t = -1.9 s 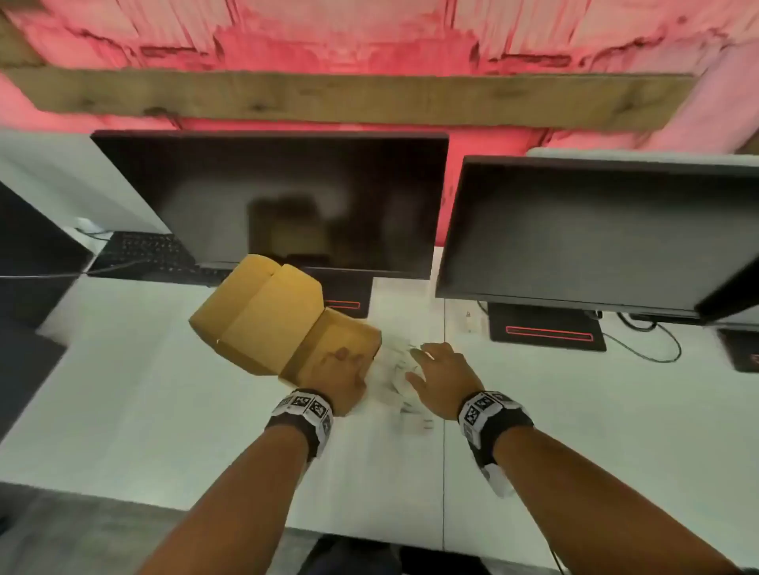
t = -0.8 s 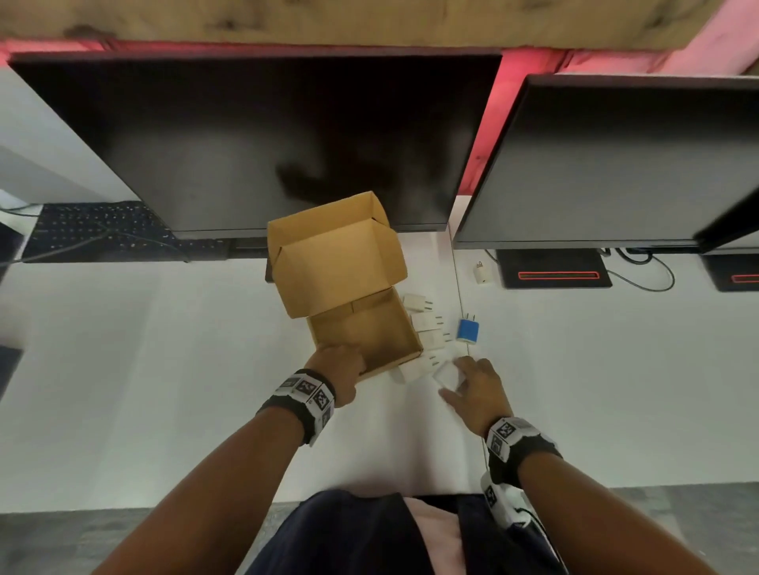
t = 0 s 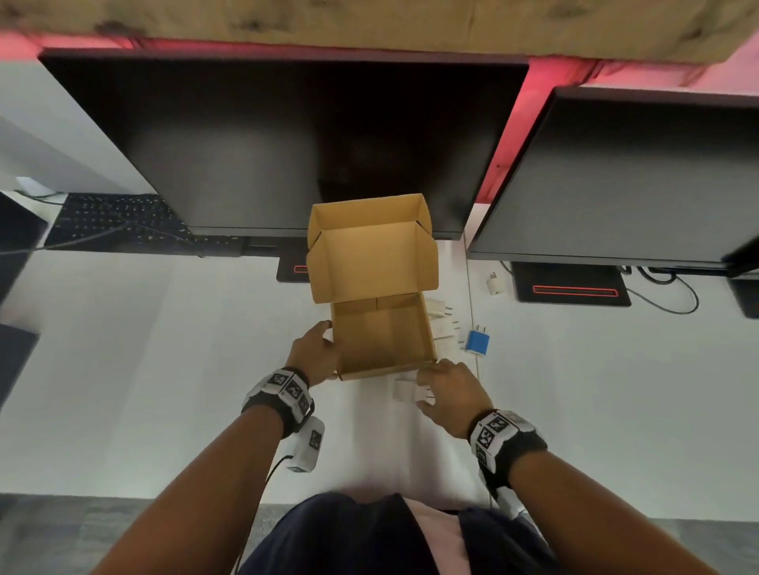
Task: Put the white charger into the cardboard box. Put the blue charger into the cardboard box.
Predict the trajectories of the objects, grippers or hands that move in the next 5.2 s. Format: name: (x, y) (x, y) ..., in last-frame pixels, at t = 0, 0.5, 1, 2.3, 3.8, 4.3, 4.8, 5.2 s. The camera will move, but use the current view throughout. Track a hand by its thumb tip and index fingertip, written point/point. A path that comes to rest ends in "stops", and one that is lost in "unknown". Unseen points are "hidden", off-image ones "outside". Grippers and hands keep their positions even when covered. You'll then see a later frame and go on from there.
brown cardboard box: (376, 292) (390, 294) (394, 294) (379, 294) (382, 293) (379, 290) stops
white charger: (407, 390) (368, 337) (360, 323) stops
white charger: (442, 327) (442, 327) (442, 327) (447, 322) (357, 341) stops
white charger: (447, 349) (447, 349) (447, 349) (447, 349) (447, 349) (455, 334) (460, 331) (395, 336)
left hand: (338, 342)/(334, 323) (356, 339)/(354, 333) (353, 324)/(347, 332) (350, 324)/(343, 337) (353, 346)/(343, 336) stops
right hand: (418, 397)/(418, 381) (384, 339)/(381, 338) (379, 364)/(370, 320) (436, 327)/(452, 314) (370, 353)/(363, 354) (445, 330)/(452, 324) (450, 336)/(467, 326) (391, 347)/(400, 329)

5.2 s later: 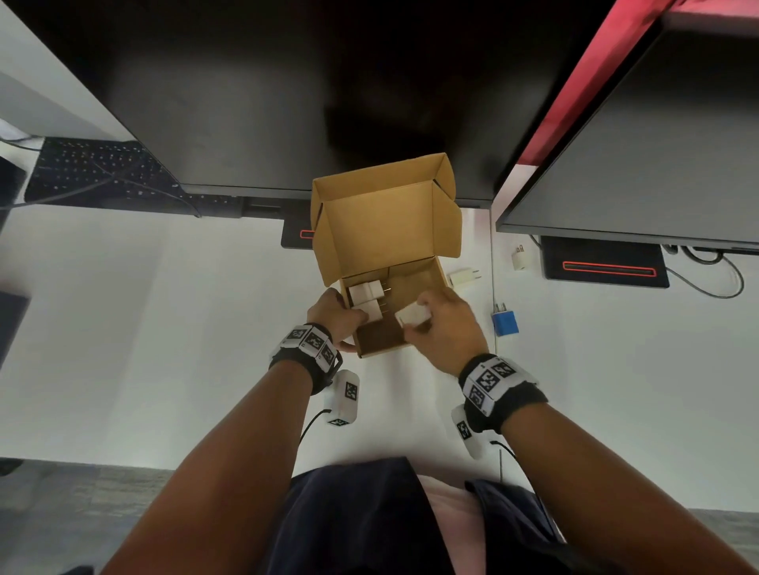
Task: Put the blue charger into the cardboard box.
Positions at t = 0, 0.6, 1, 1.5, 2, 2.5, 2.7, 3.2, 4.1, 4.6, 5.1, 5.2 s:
white charger: (412, 315) (373, 338) stops
slim white charger: (463, 277) (463, 277) (463, 277) (463, 277) (463, 277) (462, 282) (458, 285) (439, 292) (401, 286) stops
blue charger: (505, 322) (505, 322) (505, 322) (505, 322) (505, 322) (505, 322) (505, 322) (505, 322) (505, 322) (498, 302) (471, 287) (447, 287)
left hand: (364, 319)/(353, 309) (360, 306)/(352, 306) (356, 289)/(356, 302) (358, 284)/(357, 299) (370, 303)/(352, 302) (370, 303)/(349, 302) (370, 303)/(350, 303) (374, 303)/(354, 305) stops
right hand: (406, 327)/(416, 307) (375, 331)/(384, 323) (372, 331)/(379, 300) (370, 327)/(378, 298) (396, 298)/(402, 294) (465, 294)/(464, 268) (471, 302)/(459, 287) (432, 303)/(441, 288) (412, 312)/(405, 303) (488, 309)/(494, 287) (459, 293)/(467, 261) (436, 294)/(435, 276)

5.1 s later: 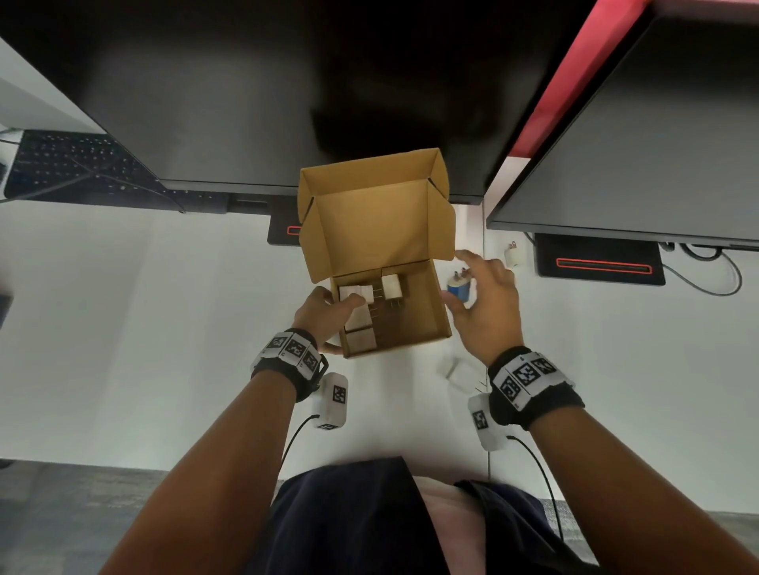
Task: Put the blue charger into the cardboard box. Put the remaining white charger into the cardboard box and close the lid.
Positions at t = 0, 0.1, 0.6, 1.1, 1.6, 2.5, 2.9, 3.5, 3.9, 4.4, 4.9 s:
blue charger: (459, 287) (434, 287) (423, 285) (414, 283) stops
large white charger: (463, 375) (463, 375) (463, 375) (463, 375) (463, 375) (420, 325) (405, 322) (395, 340) stops
small white charger: (514, 255) (514, 255) (514, 255) (514, 255) (514, 255) (514, 255) (514, 255) (514, 255) (514, 255) (493, 277) (468, 305)
right hand: (447, 293)/(456, 261) (424, 294)/(422, 275) (422, 300)/(413, 290) (412, 314)/(414, 307) (449, 296)/(446, 296) (422, 344)/(418, 310) (420, 334)/(391, 309) (394, 339)/(392, 343) (453, 281)/(453, 290) (499, 283)/(499, 257) (460, 314)/(465, 288)

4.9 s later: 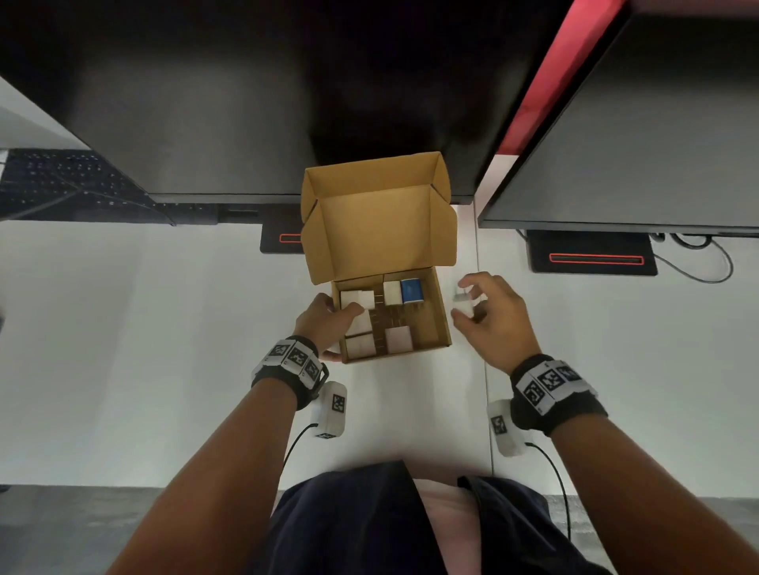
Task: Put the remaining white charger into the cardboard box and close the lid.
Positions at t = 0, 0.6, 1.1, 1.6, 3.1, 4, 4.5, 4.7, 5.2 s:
brown cardboard box: (383, 261) (383, 261) (383, 261) (385, 265) (393, 333) (399, 335) (398, 330) (398, 328) (399, 305)
small white charger: (464, 305) hidden hidden (418, 343) hidden hidden hidden hidden hidden
left hand: (361, 307)/(343, 309) (361, 306)/(343, 310) (359, 307)/(341, 311) (322, 250)/(321, 238) (347, 337)/(333, 320) (356, 358)/(346, 375) (358, 358)/(347, 357) (359, 357)/(347, 347) (355, 335)/(346, 314)
right hand: (456, 315)/(460, 288) (407, 326)/(407, 318) (408, 326)/(410, 319) (448, 253)/(476, 232) (443, 331)/(452, 336) (447, 362)/(454, 364) (448, 357)/(455, 358) (448, 353)/(456, 355) (445, 343)/(457, 329)

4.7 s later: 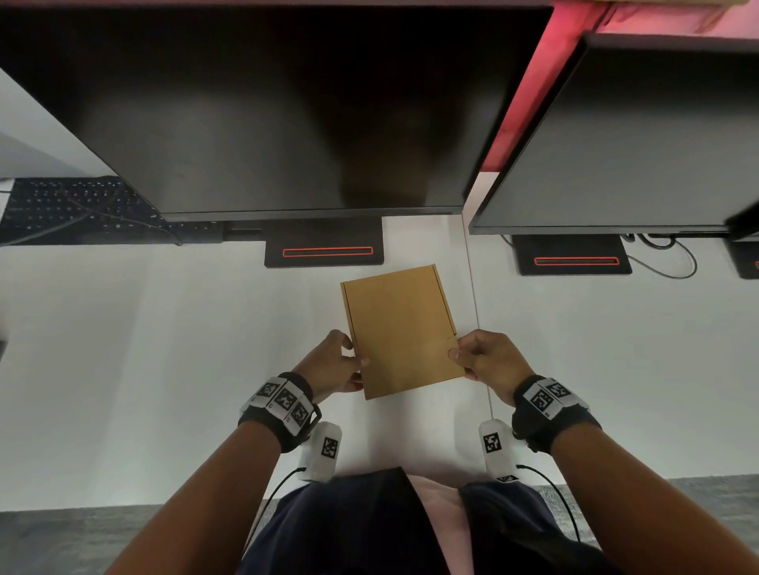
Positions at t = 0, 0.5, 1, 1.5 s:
brown cardboard box: (401, 331) (400, 310) (406, 288) (447, 285)
left hand: (365, 360)/(353, 351) (361, 339)/(350, 320) (378, 328)/(375, 287) (419, 323)/(417, 284)
right hand: (449, 352)/(456, 354) (445, 343)/(456, 330) (447, 330)/(443, 303) (488, 332)/(484, 310)

